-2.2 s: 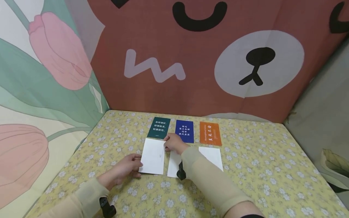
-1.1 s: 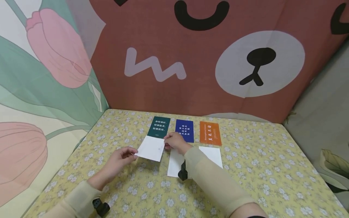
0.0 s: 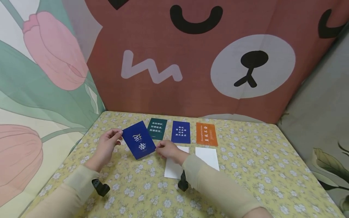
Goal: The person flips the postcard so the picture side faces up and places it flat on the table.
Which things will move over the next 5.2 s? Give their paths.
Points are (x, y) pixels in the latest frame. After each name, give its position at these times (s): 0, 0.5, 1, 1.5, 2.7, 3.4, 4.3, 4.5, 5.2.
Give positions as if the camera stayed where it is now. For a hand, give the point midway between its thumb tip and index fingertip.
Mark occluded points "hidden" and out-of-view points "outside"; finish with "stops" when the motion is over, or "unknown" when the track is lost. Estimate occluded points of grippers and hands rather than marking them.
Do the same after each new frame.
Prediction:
blue postcard with two large characters: (139, 140) (140, 143) (142, 147) (145, 153) stops
red postcard with white back: (176, 164) (176, 164) (176, 164) (176, 164) (176, 164) (176, 164) (176, 164) (181, 156) (183, 158)
left hand: (124, 132) (125, 130) (133, 131) (141, 138) (145, 141) (161, 158) (168, 173) (170, 175) (169, 169)
right hand: (156, 151) (158, 153) (156, 162) (154, 161) (156, 159) (181, 146) (186, 148) (186, 149) (186, 151)

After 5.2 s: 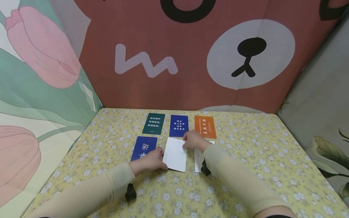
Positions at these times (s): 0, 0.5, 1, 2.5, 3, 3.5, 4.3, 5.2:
red postcard with white back: (175, 154) (175, 155) (175, 154) (167, 135) (165, 136) (165, 143) (171, 155) (173, 157)
left hand: (167, 164) (167, 163) (167, 162) (154, 133) (152, 125) (156, 125) (168, 142) (170, 145)
right hand: (184, 145) (185, 144) (187, 141) (184, 141) (181, 149) (180, 157) (182, 170) (185, 171)

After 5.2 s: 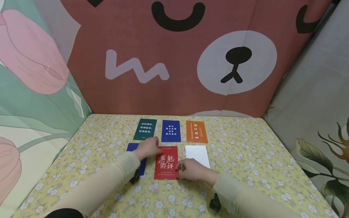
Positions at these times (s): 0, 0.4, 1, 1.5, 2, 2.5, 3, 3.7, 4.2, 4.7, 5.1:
white postcard with dark text: (197, 158) (197, 158) (197, 158) (197, 158) (197, 158) (196, 161) (198, 161) (199, 160) (197, 159) (195, 156) (195, 147)
left hand: (162, 150) (168, 146) (180, 140) (188, 139) (192, 145) (195, 145) (195, 141) (192, 142) (188, 142) (184, 139) (182, 140)
right hand: (178, 176) (184, 171) (211, 163) (210, 169) (206, 172) (205, 166) (209, 164) (209, 165) (209, 167) (204, 172) (209, 156)

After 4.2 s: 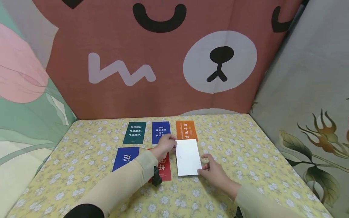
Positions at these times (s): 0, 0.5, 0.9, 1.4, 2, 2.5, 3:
white postcard with dark text: (188, 157) (186, 155) (185, 146) (192, 139) (195, 141) (191, 150) (192, 155)
left hand: (178, 142) (175, 140) (173, 140) (177, 144) (181, 152) (181, 164) (185, 169)
right hand: (200, 165) (196, 171) (200, 154) (210, 139) (213, 128) (204, 137) (201, 144)

